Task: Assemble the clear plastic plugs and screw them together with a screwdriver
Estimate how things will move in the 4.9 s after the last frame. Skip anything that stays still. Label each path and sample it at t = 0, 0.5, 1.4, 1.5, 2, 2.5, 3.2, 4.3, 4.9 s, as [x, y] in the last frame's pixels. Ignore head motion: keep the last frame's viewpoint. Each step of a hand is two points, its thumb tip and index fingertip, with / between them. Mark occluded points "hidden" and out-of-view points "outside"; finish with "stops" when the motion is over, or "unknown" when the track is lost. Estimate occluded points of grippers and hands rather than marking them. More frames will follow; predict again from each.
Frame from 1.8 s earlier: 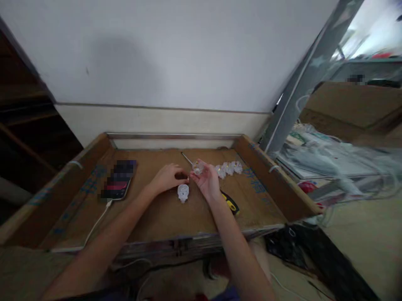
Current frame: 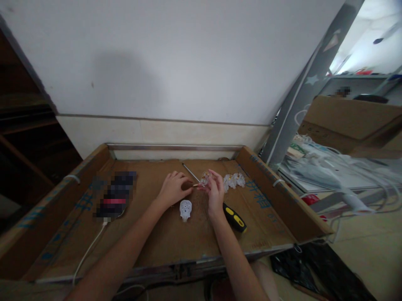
clear plastic plug body with prongs: [205, 181] [204, 182] [194, 184] [194, 184] [191, 185] [194, 185] [192, 184] stops
whitish plastic plug cover: [185, 210] [185, 210] [185, 210] [185, 210] [185, 210] [185, 210] [185, 210] [188, 206] [185, 186]
left hand: [193, 188]/[193, 184] [192, 185]/[192, 185] [191, 176]/[191, 176] [192, 178]/[193, 177] [190, 176]/[192, 176] [190, 180]/[195, 179] [190, 179]/[193, 174] [188, 220]/[191, 200] [184, 197]/[186, 172]
right hand: [208, 176]/[209, 172] [207, 175]/[208, 171] [198, 179]/[196, 174] [198, 179]/[195, 175] [197, 182]/[194, 175] [198, 181]/[195, 174] [198, 179]/[195, 174] [196, 180]/[195, 177] [193, 181]/[194, 178]

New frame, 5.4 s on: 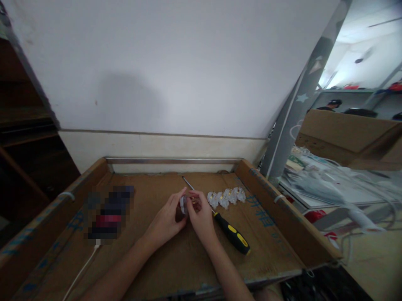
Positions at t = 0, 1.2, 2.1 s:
left hand: [184, 215]/[186, 189] [180, 197]/[182, 196] [180, 198]/[183, 194]
right hand: [188, 199]/[189, 193] [185, 199]/[182, 197] [184, 198]/[181, 199]

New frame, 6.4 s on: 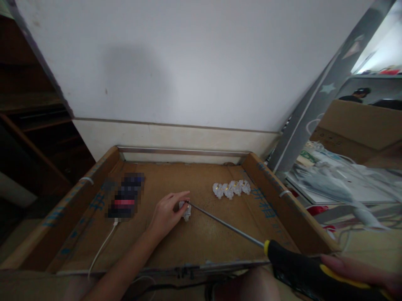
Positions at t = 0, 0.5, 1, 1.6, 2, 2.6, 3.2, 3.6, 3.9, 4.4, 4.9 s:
black and yellow screwdriver: hidden hidden [285, 219] [278, 216] [272, 216] [277, 225] [274, 228] [266, 222] [246, 207] [212, 171] [204, 172]
left hand: [185, 203]/[189, 192] [185, 203]/[191, 195] [188, 207]/[188, 189] [190, 216]/[190, 202] [190, 217]/[190, 201] [192, 217]/[191, 204] [192, 217]/[191, 205] [193, 218]/[191, 205] [193, 218]/[191, 205] [190, 215]/[192, 202] [191, 214]/[194, 203]

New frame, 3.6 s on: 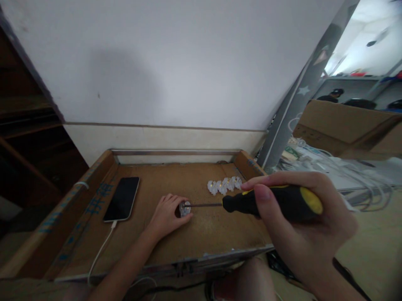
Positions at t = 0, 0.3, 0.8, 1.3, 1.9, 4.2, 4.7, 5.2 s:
black and yellow screwdriver: [247, 203] [231, 192] [204, 165] [197, 166] [202, 162] [211, 174] [193, 171] [202, 169]
left hand: [190, 214]/[188, 203] [190, 215]/[188, 203] [187, 212]/[189, 199] [188, 211]/[190, 201] [189, 211]/[190, 200] [161, 216]/[156, 200] [187, 211]/[188, 200] [187, 211]/[188, 201]
right hand: [254, 184]/[263, 188] [225, 174]/[239, 176] [211, 128]/[196, 126] [189, 128]/[187, 136] [194, 117]/[188, 121] [220, 120]/[200, 123] [176, 141]/[175, 140] [182, 136]/[185, 130]

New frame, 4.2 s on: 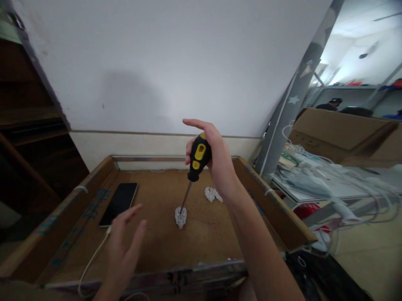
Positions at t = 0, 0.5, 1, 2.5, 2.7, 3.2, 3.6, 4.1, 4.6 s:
black and yellow screwdriver: [194, 172] [178, 170] [190, 170] [178, 176] [178, 172] [190, 168] [206, 160] [179, 168] [183, 171]
left hand: [155, 219]/[151, 203] [182, 216]/[184, 205] stops
right hand: [199, 125]/[186, 128] [163, 143]/[163, 143] [170, 140]/[175, 135] [165, 164]/[161, 151] [166, 154]/[165, 142] [181, 137]/[175, 132] [193, 132]/[200, 136] [167, 153]/[175, 152] [182, 168]/[177, 153]

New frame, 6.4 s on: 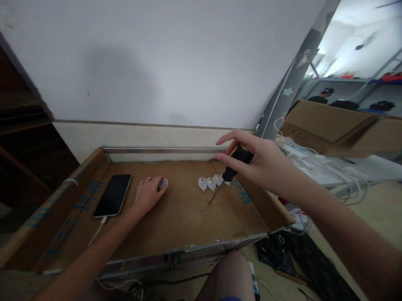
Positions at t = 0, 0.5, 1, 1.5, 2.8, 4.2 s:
black and yellow screwdriver: [229, 174] [238, 175] [230, 185] [240, 182] [245, 185] [194, 158]
clear plastic plug: [203, 184] [207, 181] [180, 199] [185, 199] [185, 199] [180, 200]
left hand: [166, 186]/[163, 178] [207, 185]/[209, 177] [175, 198]/[180, 188] [129, 184]/[116, 172] [116, 192]/[111, 184] [180, 205]/[180, 194]
right hand: [222, 156]/[220, 147] [246, 139]/[251, 151] [229, 157]/[234, 171] [242, 150]/[244, 164] [250, 154]/[250, 168] [194, 128]/[198, 122]

